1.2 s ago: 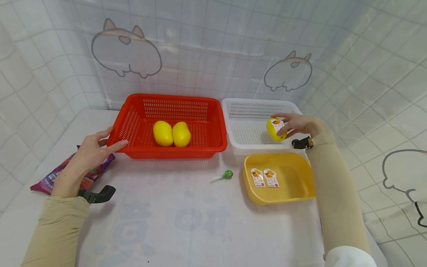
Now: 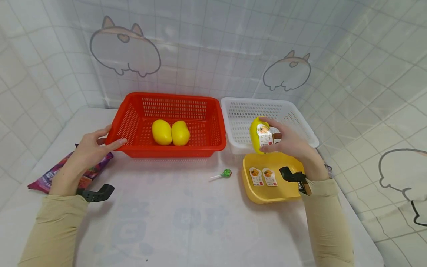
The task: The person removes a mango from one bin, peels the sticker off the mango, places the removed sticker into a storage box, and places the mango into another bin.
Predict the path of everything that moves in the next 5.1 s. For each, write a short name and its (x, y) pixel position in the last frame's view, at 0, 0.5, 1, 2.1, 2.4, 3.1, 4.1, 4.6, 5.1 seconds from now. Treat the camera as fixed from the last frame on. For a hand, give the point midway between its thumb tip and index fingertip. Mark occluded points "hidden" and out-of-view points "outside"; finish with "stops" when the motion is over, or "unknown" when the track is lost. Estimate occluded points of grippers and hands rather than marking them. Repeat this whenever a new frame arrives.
yellow mango: (260, 136) (254, 141) (246, 147) (224, 160) (213, 170) (201, 181) (197, 191) stops
white mango label sticker: (265, 136) (259, 141) (250, 147) (229, 162) (217, 172) (204, 184) (197, 193) stops
left hand: (109, 131) (109, 130) (109, 130) (109, 130) (109, 130) (109, 129) (112, 128) (147, 138) (189, 191)
right hand: (254, 134) (248, 140) (239, 146) (217, 162) (205, 171) (191, 183) (185, 194) (188, 191) (189, 190)

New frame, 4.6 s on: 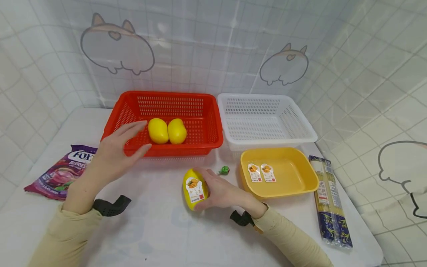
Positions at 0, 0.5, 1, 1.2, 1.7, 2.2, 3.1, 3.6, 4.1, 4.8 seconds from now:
left hand: (142, 137) (187, 189) (190, 190) (190, 190) unknown
right hand: (186, 189) (187, 189) (190, 185) (195, 181) (198, 183) stops

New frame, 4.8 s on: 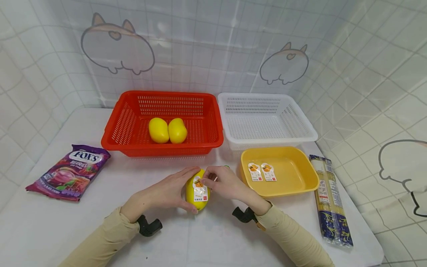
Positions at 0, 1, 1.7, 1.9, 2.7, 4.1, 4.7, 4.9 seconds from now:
white mango label sticker: (200, 189) (200, 190) (200, 189) (200, 190) (210, 174) (222, 169) (224, 166) (227, 165)
right hand: (196, 184) (196, 184) (198, 185) (198, 186) (208, 171) (221, 166) (223, 164) (226, 162)

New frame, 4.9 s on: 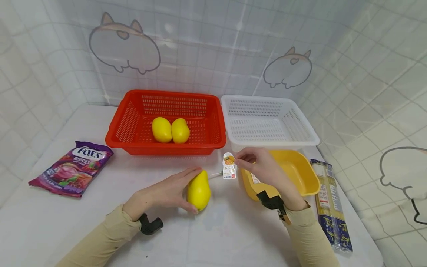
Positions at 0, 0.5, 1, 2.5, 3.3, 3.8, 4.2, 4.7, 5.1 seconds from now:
white mango label sticker: (230, 166) (244, 166) (257, 164) (278, 166) (285, 172) stops
right hand: (229, 163) (244, 163) (257, 162) (275, 162) (282, 168) (283, 170) stops

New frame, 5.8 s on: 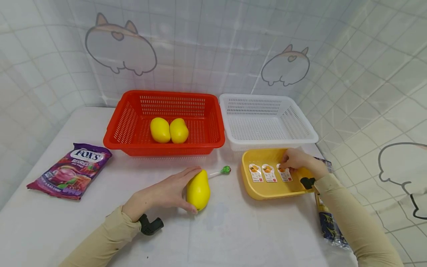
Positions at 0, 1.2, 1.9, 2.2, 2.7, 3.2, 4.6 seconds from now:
right hand: (277, 170) (280, 169) (282, 169) (282, 165) (272, 163) (257, 165) (203, 185)

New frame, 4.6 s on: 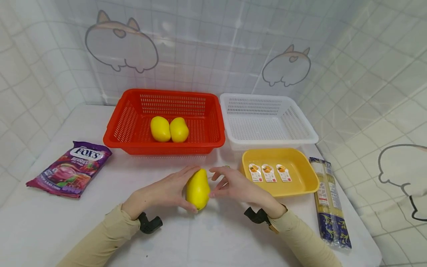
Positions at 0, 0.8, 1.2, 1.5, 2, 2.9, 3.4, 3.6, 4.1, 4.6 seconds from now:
left hand: (193, 189) (193, 192) (190, 192) (183, 188) (157, 155) (111, 128) stops
right hand: (203, 185) (193, 187) (194, 184) (194, 185) (194, 186) (194, 188) (193, 187) stops

